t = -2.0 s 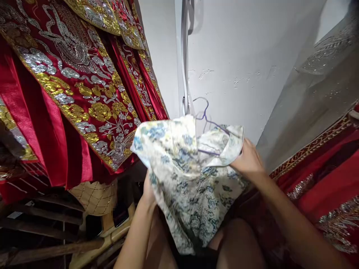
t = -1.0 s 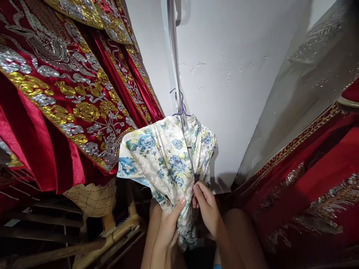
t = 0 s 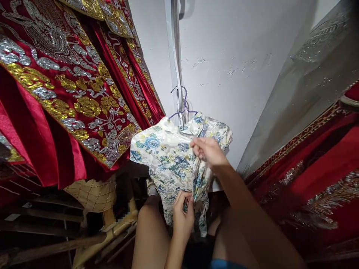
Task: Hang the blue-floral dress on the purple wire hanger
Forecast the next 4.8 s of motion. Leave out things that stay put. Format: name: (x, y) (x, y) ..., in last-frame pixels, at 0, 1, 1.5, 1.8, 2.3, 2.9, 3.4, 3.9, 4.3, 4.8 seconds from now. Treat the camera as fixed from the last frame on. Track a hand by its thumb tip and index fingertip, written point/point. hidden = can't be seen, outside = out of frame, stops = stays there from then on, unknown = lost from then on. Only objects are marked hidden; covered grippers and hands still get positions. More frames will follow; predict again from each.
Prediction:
blue-floral white dress: (179, 163) (176, 153) (201, 171) (194, 200) (210, 207) (191, 171) (198, 169) (193, 174) (187, 168) (184, 172)
purple wire hanger: (183, 116) (183, 116) (183, 116) (183, 116) (183, 116) (183, 116) (183, 116) (183, 116) (183, 116) (194, 125)
left hand: (193, 197)/(194, 203) (125, 126)/(130, 135) (169, 168)/(170, 170) (211, 189)/(215, 194) (196, 207)/(193, 218) (151, 158)/(152, 162) (151, 148)/(152, 154) (142, 152)/(144, 159) (142, 133)/(146, 137) (166, 121)/(169, 121)
right hand: (190, 139)/(191, 149) (187, 154)/(192, 162) (199, 189)/(205, 202) (205, 163)/(203, 182) (206, 190)/(209, 192) (212, 144)/(207, 141) (218, 141)/(217, 144) (213, 142)/(213, 144) (211, 146)/(210, 148) (204, 151)/(202, 154)

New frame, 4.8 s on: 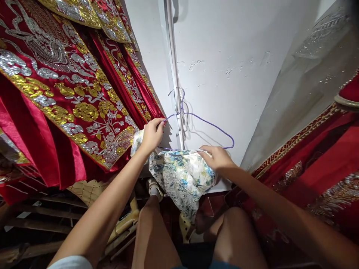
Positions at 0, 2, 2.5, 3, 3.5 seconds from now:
blue-floral white dress: (181, 173) (173, 211) (170, 172) (177, 164) (177, 162)
purple wire hanger: (188, 127) hidden hidden (171, 125) (171, 125)
right hand: (200, 152)/(199, 155) (198, 237)/(176, 198) (206, 211)/(192, 203) (195, 181)/(196, 186) (188, 194)/(190, 204)

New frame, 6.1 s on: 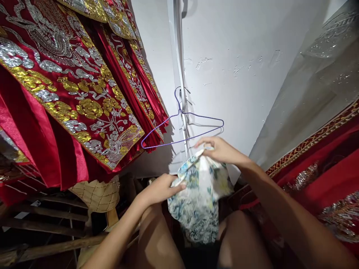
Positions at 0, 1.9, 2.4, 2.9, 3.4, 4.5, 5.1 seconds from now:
blue-floral white dress: (199, 194) (187, 167) (187, 160) (149, 208) (188, 171) (185, 170) (191, 162)
purple wire hanger: (182, 127) (183, 114) (170, 102) (149, 166) (202, 111) (184, 122) (184, 122)
right hand: (202, 153)/(194, 148) (221, 140)/(212, 140) (241, 108)/(225, 107) (195, 186)/(192, 146) (221, 143)/(227, 119) (203, 198)/(207, 215) (196, 188)/(198, 202)

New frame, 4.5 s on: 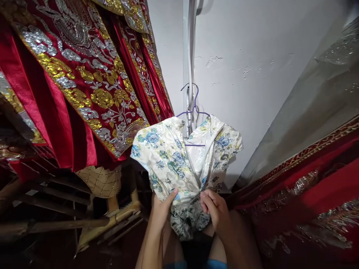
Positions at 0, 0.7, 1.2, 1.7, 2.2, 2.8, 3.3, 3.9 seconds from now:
blue-floral white dress: (186, 164) (193, 157) (188, 156) (190, 157) (198, 166) (196, 210) (194, 189) (189, 167)
right hand: (202, 192)/(205, 208) (196, 182)/(197, 195) (201, 130)/(198, 136) (194, 148)/(194, 155) (199, 188)/(199, 200) (219, 186)/(201, 192) (205, 145)/(202, 143) (212, 142)/(213, 146)

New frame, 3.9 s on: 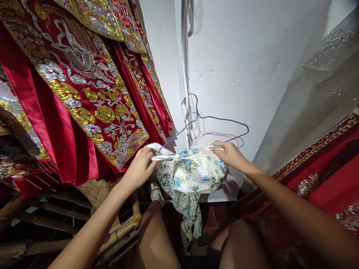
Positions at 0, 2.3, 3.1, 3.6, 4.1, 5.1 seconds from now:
blue-floral white dress: (190, 176) (206, 164) hidden hidden (181, 174) (186, 164)
purple wire hanger: (201, 131) (196, 113) hidden hidden (181, 117) (181, 117)
left hand: (159, 160)/(155, 163) (173, 122)/(171, 130) unknown
right hand: (211, 149)/(213, 153) (260, 132)/(246, 131) unknown

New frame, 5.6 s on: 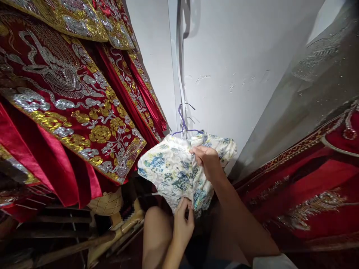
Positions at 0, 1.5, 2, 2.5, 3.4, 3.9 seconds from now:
blue-floral white dress: (185, 170) (193, 178) (199, 204) (186, 188) (190, 177) (197, 171)
purple wire hanger: (185, 131) (185, 131) (185, 131) (185, 131) (187, 141) (182, 131)
left hand: (191, 206)/(192, 213) (173, 174)/(173, 179) (203, 190)/(207, 176) (156, 190)/(154, 199) (159, 150)/(161, 147) (153, 145)/(152, 143)
right hand: (192, 149)/(194, 158) (199, 192)/(206, 200) (203, 193)/(194, 194) (204, 151)/(199, 137) (222, 158)/(216, 144) (227, 138)/(229, 145)

